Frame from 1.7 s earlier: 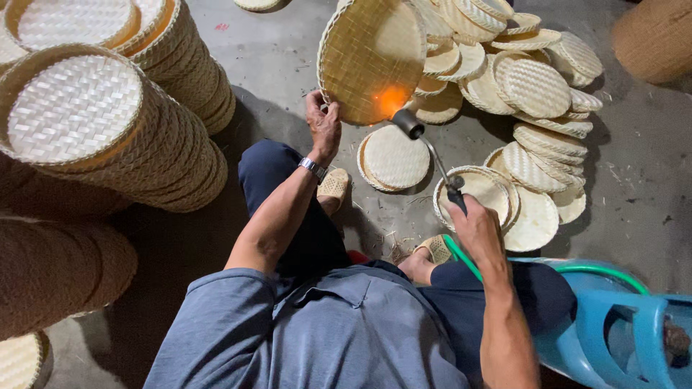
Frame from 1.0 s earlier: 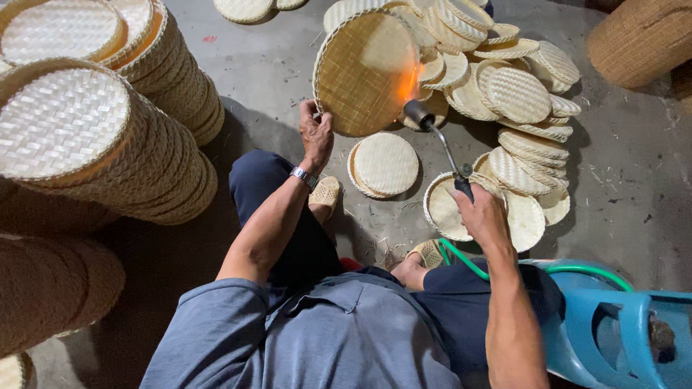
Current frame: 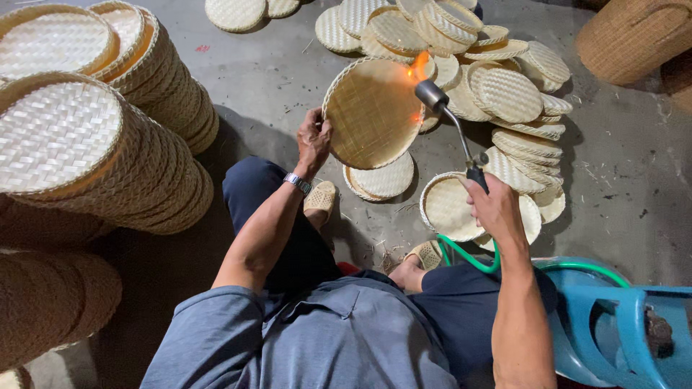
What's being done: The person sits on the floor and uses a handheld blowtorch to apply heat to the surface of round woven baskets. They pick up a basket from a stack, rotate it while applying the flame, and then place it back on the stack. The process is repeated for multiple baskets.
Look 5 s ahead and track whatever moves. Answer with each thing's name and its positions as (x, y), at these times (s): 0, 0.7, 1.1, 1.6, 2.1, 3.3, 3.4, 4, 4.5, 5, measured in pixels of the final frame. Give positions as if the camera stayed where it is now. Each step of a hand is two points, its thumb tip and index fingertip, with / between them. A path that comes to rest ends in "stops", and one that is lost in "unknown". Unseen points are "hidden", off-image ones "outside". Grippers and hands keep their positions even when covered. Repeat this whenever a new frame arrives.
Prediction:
gas blowtorch with green hose: (462, 137) (422, 138) (474, 163) (468, 170) (427, 153) (406, 160) (414, 155) (468, 137) (421, 146) (427, 167)
round woven basket: (373, 112) (382, 135) (372, 152) (356, 127) (370, 124) (364, 105) (364, 104) (370, 102) (358, 96) (337, 78)
left hand: (327, 119)/(325, 110) (338, 131)/(343, 110) (357, 161)/(357, 134) (351, 135)/(344, 132) (329, 110)/(336, 116) (315, 105)/(325, 105) (314, 105)/(324, 105) (314, 101)/(326, 101) (318, 103)/(325, 104) (295, 96)/(301, 92)
right hand: (465, 184)/(467, 195) (437, 180)/(441, 190) (473, 207)/(474, 222) (466, 212)/(464, 220) (442, 200)/(440, 212) (425, 208)/(423, 218) (424, 206)/(422, 216) (474, 185)/(475, 201) (436, 195)/(438, 209) (443, 214)/(444, 227)

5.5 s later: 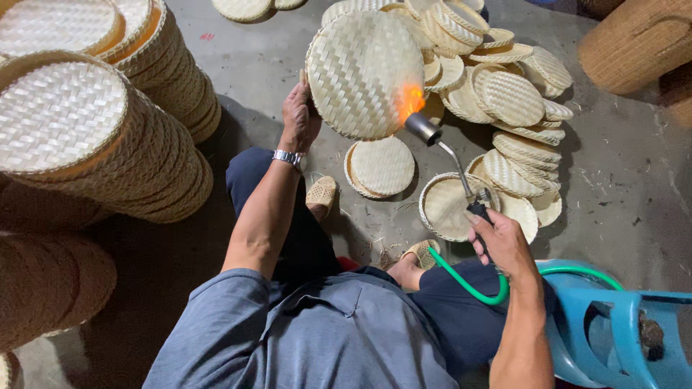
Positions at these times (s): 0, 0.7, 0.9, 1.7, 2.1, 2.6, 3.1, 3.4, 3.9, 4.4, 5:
gas blowtorch with green hose: (460, 170) (487, 174) (491, 169) (436, 179) (447, 138) (471, 139) (465, 136) (467, 132) (515, 127) (518, 127) (494, 128)
round woven basket: (364, 75) (374, 101) (376, 116) (367, 112) (334, 89) (71, 50) (20, 119) (26, 133) stops
left hand: (304, 81)/(313, 77) (316, 71)/(329, 73) (331, 82)/(342, 85) (344, 95)/(352, 92) (322, 68)/(333, 64) (153, 46)/(153, 39) (95, 132)/(109, 134) (106, 135)/(95, 120) (333, 135)/(328, 114) (359, 181)/(347, 179) (361, 170)/(355, 168)
right hand: (470, 218)/(467, 230) (504, 216)/(500, 230) (508, 211)/(503, 223) (461, 211)/(468, 229) (471, 196)/(470, 206) (478, 181)/(479, 194) (471, 178)/(475, 191) (476, 177)/(479, 195) (501, 179)/(503, 183) (498, 174)/(497, 179) (479, 169)/(479, 177)

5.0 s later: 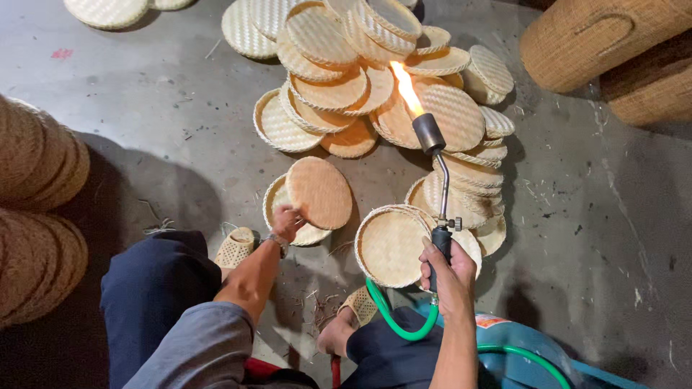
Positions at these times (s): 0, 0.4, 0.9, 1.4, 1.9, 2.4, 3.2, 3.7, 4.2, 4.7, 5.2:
gas blowtorch with green hose: (444, 190) (427, 209) (394, 259) (379, 276) (407, 280) (392, 270) (401, 271) (337, 277) (354, 287) (324, 268) (352, 264)
round woven basket: (319, 193) (318, 156) (252, 147) (245, 119) (251, 148) (270, 190) (285, 196) (266, 171) (239, 149) (255, 178) (238, 207)
left hand: (301, 203)/(295, 201) (287, 149)/(287, 151) (175, 139)/(187, 117) (165, 125)/(176, 105) (164, 135)/(176, 111) (210, 155)/(232, 145) (226, 167)/(244, 162) (231, 160)/(247, 146) (195, 138)/(207, 122) (215, 154)/(230, 141) (246, 179)/(254, 169)
right hand: (427, 245)/(427, 251) (424, 255)/(423, 263) (400, 318)/(399, 327) (388, 346)/(385, 351) (408, 346)/(405, 352) (401, 332)/(399, 341) (401, 323)/(397, 329) (359, 346)/(363, 357) (369, 344)/(370, 351) (354, 333)/(361, 348) (380, 329)/(383, 340)

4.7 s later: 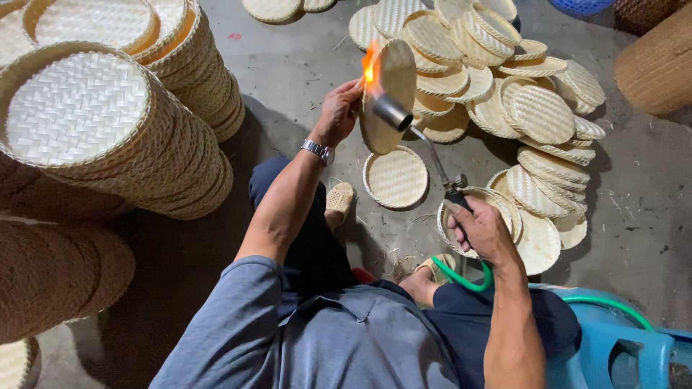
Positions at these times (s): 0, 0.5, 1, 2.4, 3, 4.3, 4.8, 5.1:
gas blowtorch with green hose: (435, 157) (459, 152) (469, 153) (523, 148) (459, 179) (475, 169) (491, 157) (497, 154)
round woven basket: (388, 96) (370, 118) (367, 94) (440, 199) (432, 150) (394, 76) (401, 86) (405, 99)
left hand: (359, 83)/(368, 77) (375, 104)/(379, 101) (384, 139)/(385, 142) (402, 138)/(408, 117) (387, 136)/(389, 133) (354, 106)/(350, 98) (355, 107)/(353, 101) (358, 111)/(358, 104)
right hand: (452, 207)/(452, 226) (475, 202)/(473, 217) (476, 200)/(474, 214) (496, 207)/(507, 205) (476, 222)/(474, 227) (474, 215)/(477, 224) (491, 203)/(491, 211) (497, 193)/(496, 203)

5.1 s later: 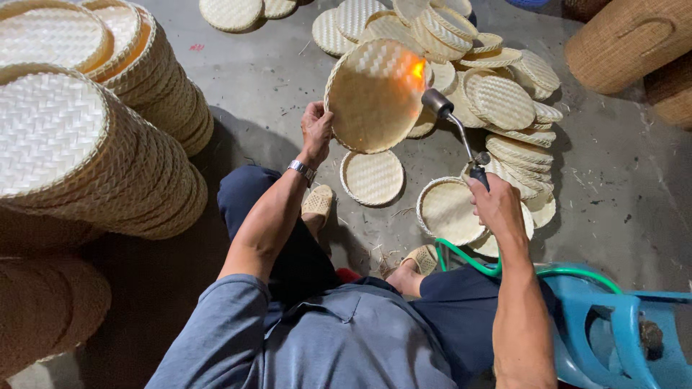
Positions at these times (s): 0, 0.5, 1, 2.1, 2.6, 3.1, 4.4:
gas blowtorch with green hose: (465, 140) (461, 145) (432, 169) hidden (471, 134) (468, 140) (505, 128)
round woven basket: (375, 96) (377, 98) (378, 92) (265, 20) (18, 104) (29, 124) (12, 141)
left hand: (331, 112)/(329, 105) (332, 114)/(332, 107) (335, 114)/(334, 106) (219, 91)/(218, 84) outside outside (321, 129)/(320, 109)
right hand: (470, 179)/(470, 188) (462, 185)/(463, 196) (445, 203)/(453, 215) unknown

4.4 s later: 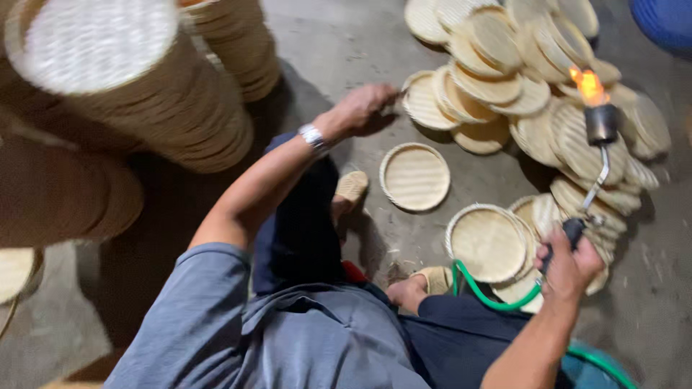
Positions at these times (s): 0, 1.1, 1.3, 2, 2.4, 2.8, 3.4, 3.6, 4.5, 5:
gas blowtorch with green hose: (600, 182) (560, 157) (554, 164) (484, 190) (502, 191) (540, 175) (556, 160) (553, 172) (505, 192) (535, 160)
round woven basket: (415, 177) (403, 165) (404, 162) (447, 40) (450, 57) (456, 68) (456, 91) (455, 96) (461, 82) (443, 102)
left hand: (391, 117)/(398, 95) (386, 170)/(385, 172) (388, 168)/(390, 171) (400, 72)/(401, 77) (396, 85)/(399, 89) (400, 92)/(402, 93) (398, 104)/(399, 100) (399, 105)/(399, 99) (403, 103)/(405, 103) (393, 93)/(385, 97)
right hand: (555, 231)/(556, 236) (521, 202)/(517, 206) (519, 205)/(514, 208) (469, 246)/(467, 245) (480, 247)/(479, 247) (510, 229)/(507, 239) (524, 225)/(517, 236) (523, 227)/(516, 238) (479, 242)/(475, 245) (519, 235)/(513, 243)

